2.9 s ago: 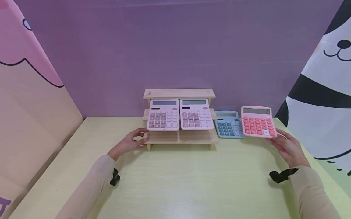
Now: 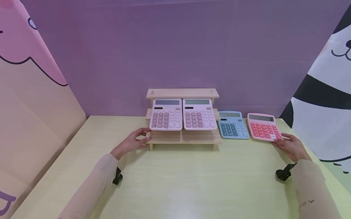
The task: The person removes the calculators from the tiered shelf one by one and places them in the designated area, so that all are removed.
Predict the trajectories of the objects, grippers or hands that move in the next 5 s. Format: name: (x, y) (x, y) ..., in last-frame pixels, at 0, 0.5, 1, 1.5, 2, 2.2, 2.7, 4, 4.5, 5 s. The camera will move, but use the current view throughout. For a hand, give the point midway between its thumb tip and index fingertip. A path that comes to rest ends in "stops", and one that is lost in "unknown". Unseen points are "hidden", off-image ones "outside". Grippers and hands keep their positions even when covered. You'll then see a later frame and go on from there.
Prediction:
right hand: (279, 134) (279, 135) (278, 135) (278, 135) (278, 135) (279, 135) (281, 133) (262, 130) (250, 130) (238, 131)

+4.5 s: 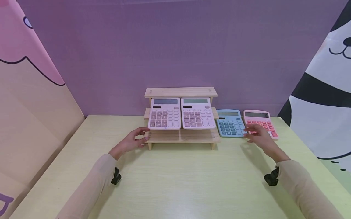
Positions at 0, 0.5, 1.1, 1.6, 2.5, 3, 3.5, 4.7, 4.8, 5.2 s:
pale pink calculator: (197, 113) (197, 113) (197, 113) (197, 113) (198, 113) (198, 113) (199, 114) (203, 114) (204, 114) (210, 115)
right hand: (248, 129) (237, 129) (226, 127) (221, 124) (218, 122) (218, 122) (219, 122) (223, 124) (225, 124) (231, 125)

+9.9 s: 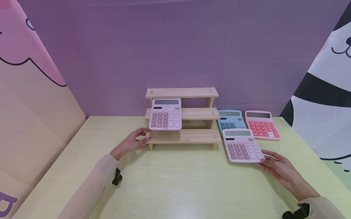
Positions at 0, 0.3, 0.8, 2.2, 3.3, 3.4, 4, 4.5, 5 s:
right hand: (263, 152) (263, 152) (262, 153) (262, 155) (265, 153) (265, 153) (255, 149) (239, 146) (224, 142)

